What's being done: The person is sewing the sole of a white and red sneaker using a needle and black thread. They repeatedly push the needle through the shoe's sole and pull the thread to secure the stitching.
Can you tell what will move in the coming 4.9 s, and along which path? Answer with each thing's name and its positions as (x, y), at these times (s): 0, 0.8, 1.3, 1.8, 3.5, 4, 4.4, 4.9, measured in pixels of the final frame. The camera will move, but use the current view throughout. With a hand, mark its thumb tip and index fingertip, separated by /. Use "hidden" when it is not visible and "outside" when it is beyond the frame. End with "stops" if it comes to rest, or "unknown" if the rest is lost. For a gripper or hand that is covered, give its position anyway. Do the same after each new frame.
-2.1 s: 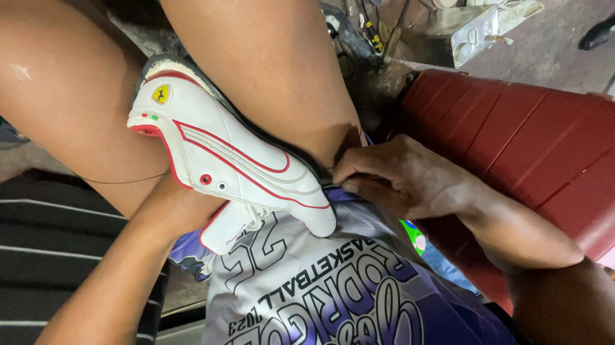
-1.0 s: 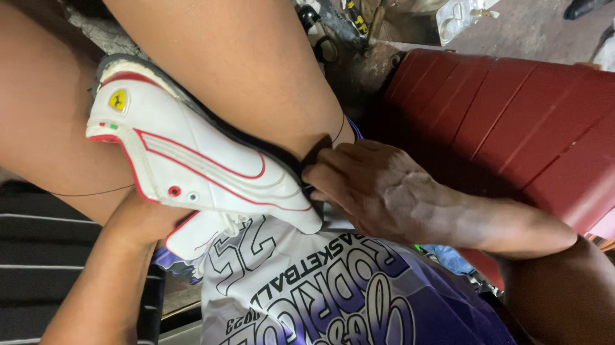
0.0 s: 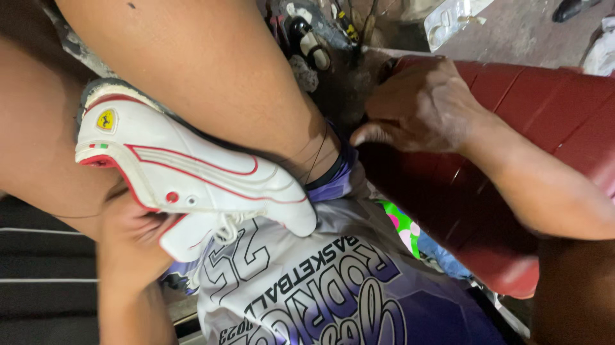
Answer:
white and red sneaker: (187, 171) (174, 162) (173, 166) (166, 169) (194, 170) (200, 167) (185, 172) (179, 178)
wooden-handled stitching needle (awl): hidden hidden hidden hidden (323, 186) (327, 183) (336, 188) (330, 183)
black thread: (317, 158) (315, 168) (290, 198) (294, 201) hidden (334, 129) stops
left hand: (195, 207)/(188, 188) (292, 190)/(297, 161) (323, 228)/(310, 128) (320, 232)/(296, 117) unknown
right hand: (359, 143)/(396, 118) (335, 232)/(311, 170) (318, 200)/(317, 191) unknown

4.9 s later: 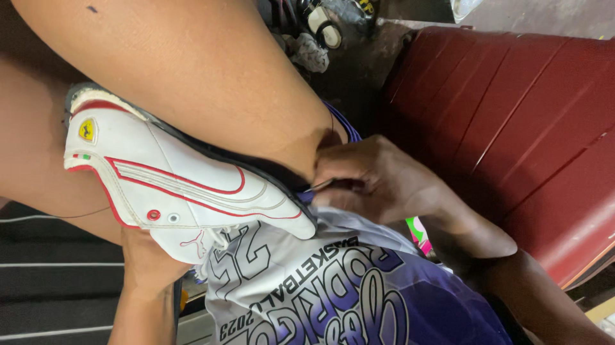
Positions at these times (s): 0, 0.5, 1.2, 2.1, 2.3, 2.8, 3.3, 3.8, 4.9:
white and red sneaker: (178, 177) (179, 182) (188, 182) (206, 181) (202, 179) (192, 172) (191, 173) (177, 165) (175, 166)
wooden-handled stitching needle (awl): (329, 183) (332, 133) (319, 137) (269, 264) (268, 268) (273, 239) (285, 219) (282, 203) hidden
left hand: (210, 226)/(189, 194) (213, 242)/(203, 204) (183, 278)/(180, 205) (247, 265)/(213, 217) (250, 255)/(219, 226) (252, 258)/(238, 244) (268, 242)/(255, 221) (277, 232)/(262, 218) (277, 227)/(271, 216)
right hand: (316, 206)/(320, 190) (326, 157)/(322, 172) (310, 150)/(307, 175) (309, 258)/(282, 257) (309, 256)/(277, 260) (319, 235)/(285, 232) (307, 211)/(287, 212) (316, 205)/(286, 194) (290, 198)/(290, 195)

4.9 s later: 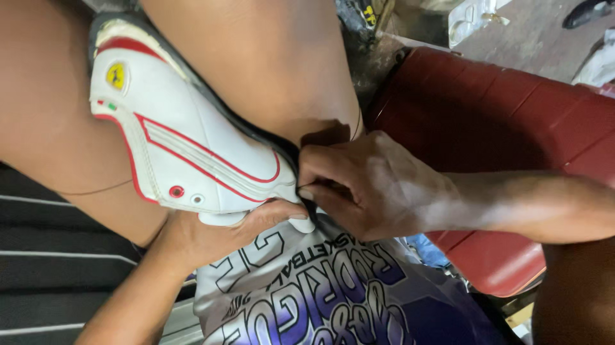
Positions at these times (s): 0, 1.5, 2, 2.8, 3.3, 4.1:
white and red sneaker: (197, 139) (230, 161) (219, 154) (196, 140) (189, 147) (196, 163)
wooden-handled stitching needle (awl): hidden (351, 173) (330, 181) (310, 171) (315, 185) hidden
black thread: (357, 123) (163, 208) (67, 189) (344, 119) (347, 117) (328, 161)
left hand: (294, 219)/(288, 206) (105, 228)/(107, 228) (206, 183)/(206, 161) (226, 165)/(220, 115) (197, 184)/(188, 133) (142, 189)/(138, 176)
right hand: (312, 190)/(314, 187) (354, 171)/(343, 165) (344, 178)/(325, 175) (347, 203)/(316, 178) (317, 197)/(334, 182) (361, 168)/(415, 145)

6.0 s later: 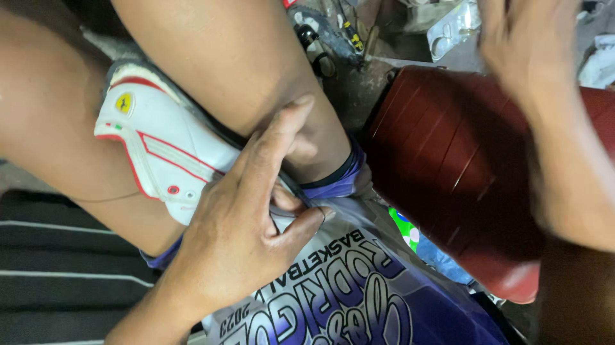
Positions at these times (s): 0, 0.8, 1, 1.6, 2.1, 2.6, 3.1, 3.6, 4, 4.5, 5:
white and red sneaker: (178, 153) (200, 162) (202, 157) (204, 159) (204, 158) (200, 163) (192, 174) (193, 190) (199, 183) (204, 175) (212, 178)
wooden-handled stitching needle (awl): hidden hidden hidden (319, 176) (320, 175) (324, 174) (334, 171) (317, 134) (317, 125) (318, 140) (267, 240)
black thread: (288, 196) (325, 123) (327, 124) (113, 189) (324, 136) (330, 129) stops
left hand: (321, 222)/(296, 97) (131, 186)/(134, 182) (180, 201)/(165, 199) outside/(12, 182) (184, 192)/(172, 173) (204, 199)/(200, 169) (200, 209)/(189, 178) (203, 231)/(203, 205) (193, 234)/(201, 198) (262, 244)/(240, 206) (241, 264)/(203, 193)
right hand: (474, 24)/(469, 23) (324, 205)/(304, 151) (286, 228)/(278, 157) (287, 206)/(286, 157) (289, 207)/(284, 156) (323, 213)/(301, 129) (328, 190)/(331, 179) (306, 146)/(308, 165) (299, 138)/(310, 158) (327, 151)/(307, 153) (314, 233)/(284, 228)

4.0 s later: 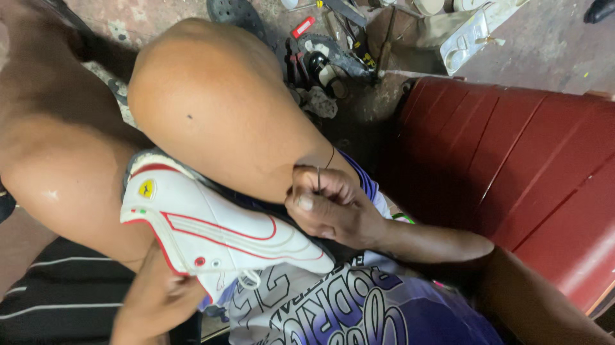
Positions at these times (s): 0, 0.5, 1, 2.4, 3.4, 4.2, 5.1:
white and red sneaker: (216, 230) (220, 220) (227, 219) (181, 211) (227, 204) (241, 224) (237, 203)
wooden-handled stitching needle (awl): (318, 182) (321, 209) (280, 302) (309, 278) (322, 246) (348, 277) (297, 296)
left hand: (214, 282)/(219, 246) (279, 282)/(256, 245) (261, 301)/(221, 233) (248, 296)/(161, 217) (182, 275)/(201, 184) (234, 322)/(222, 199) (272, 293)/(235, 198)
right hand: (302, 199)/(315, 212) (328, 216)/(310, 215) (323, 284)/(294, 287) (288, 304)/(286, 271) (330, 249)/(314, 240) (357, 268)/(346, 272) (345, 288)/(308, 286)

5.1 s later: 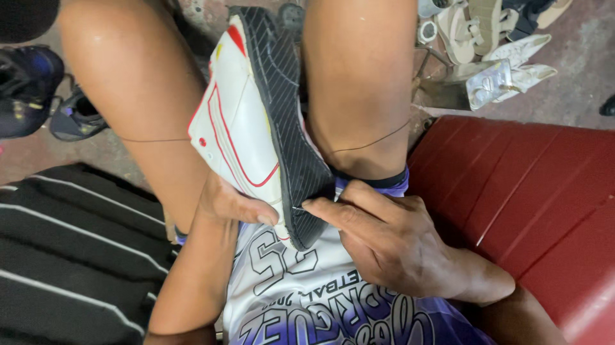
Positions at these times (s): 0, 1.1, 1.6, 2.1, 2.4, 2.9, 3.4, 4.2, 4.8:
white and red sneaker: (261, 134) (247, 123) (248, 122) (251, 112) (243, 116) (265, 131) (252, 108) (259, 137) (255, 151)
wooden-handled stitching needle (awl): (303, 208) (314, 171) hidden hidden hidden (353, 168) (361, 124) (346, 138) (337, 159)
black thread: (373, 142) (373, 142) (373, 142) (373, 142) (373, 142) (373, 142) (159, 151) (334, 138) (340, 141)
left hand: (269, 220)/(264, 125) (300, 196)/(288, 169) (313, 181)/(301, 160) (312, 175)/(304, 161) (284, 186)/(283, 165) (142, 170)/(135, 155) (216, 167)/(205, 155) (268, 158)/(272, 149) (272, 170)/(271, 153)
right hand: (347, 224)/(316, 202) (346, 177)/(322, 165) (345, 176)/(329, 153) (342, 170)/(334, 154) (347, 168)/(335, 161) (356, 163)/(340, 153) (269, 168)/(240, 149) (333, 177)/(334, 146) (357, 177)/(344, 164)

